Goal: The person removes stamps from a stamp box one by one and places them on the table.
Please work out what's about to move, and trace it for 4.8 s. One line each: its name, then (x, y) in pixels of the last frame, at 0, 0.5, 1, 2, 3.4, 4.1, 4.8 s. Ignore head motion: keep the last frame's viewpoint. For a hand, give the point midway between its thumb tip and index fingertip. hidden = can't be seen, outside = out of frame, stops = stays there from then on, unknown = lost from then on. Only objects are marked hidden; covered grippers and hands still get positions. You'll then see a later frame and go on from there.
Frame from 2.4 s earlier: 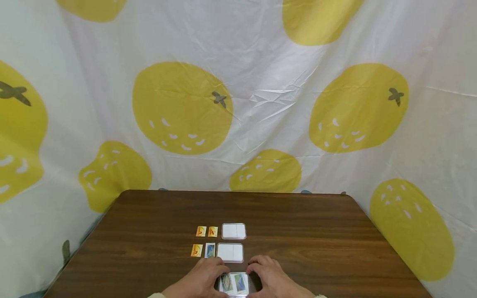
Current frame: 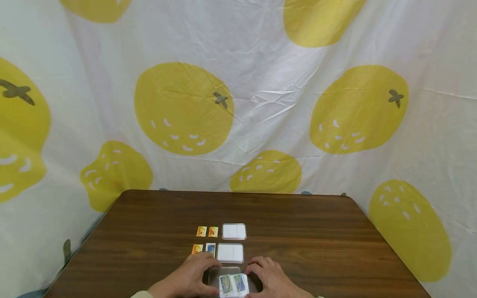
clear plastic box lid: (225, 278) (204, 273) (174, 269) (162, 270) stops
left hand: (225, 273) (206, 267) (176, 264) (169, 259) (221, 263) (226, 268) (226, 273)

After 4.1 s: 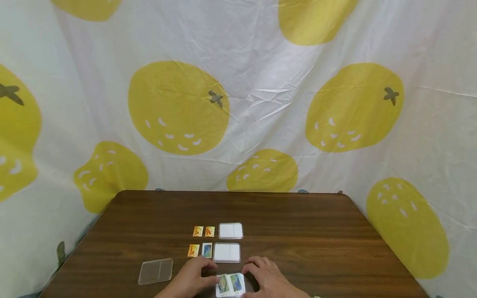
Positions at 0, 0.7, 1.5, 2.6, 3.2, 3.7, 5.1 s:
green landscape stamp: (223, 284) (222, 284) (222, 282) (223, 278) (201, 273) (191, 277) hidden
left hand: (223, 268) (223, 273) (223, 272) (222, 267) (201, 262) (192, 264) (219, 258)

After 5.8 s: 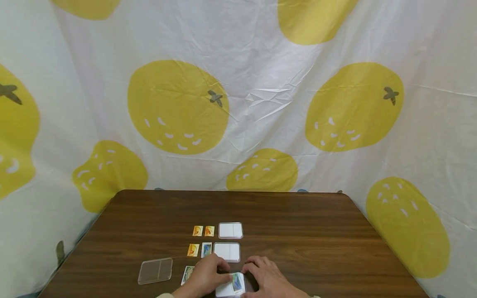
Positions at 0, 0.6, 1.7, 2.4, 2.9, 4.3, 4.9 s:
blue landscape stamp: (236, 282) (236, 282) (237, 278) (233, 269) (207, 261) (207, 278) (207, 278)
left hand: (235, 268) (236, 269) (237, 267) (231, 259) (208, 252) (196, 250) (167, 254)

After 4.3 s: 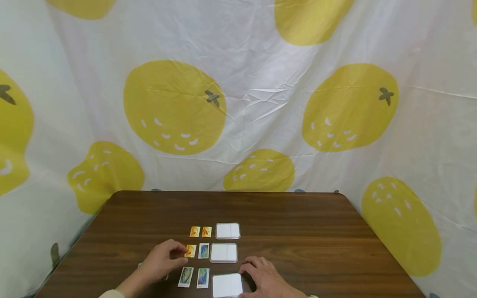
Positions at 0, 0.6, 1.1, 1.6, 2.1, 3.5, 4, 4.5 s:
clear plastic box lid: (152, 273) (152, 273) (152, 272) (157, 265) (176, 261) (225, 274) (226, 282) (226, 283)
left hand: (193, 251) (163, 255) (157, 265) (162, 261) (180, 257) (219, 269) (223, 277) (223, 278)
right hand: (242, 276) (242, 276) (241, 276) (241, 274) (227, 259) (232, 268) (237, 275) (236, 277)

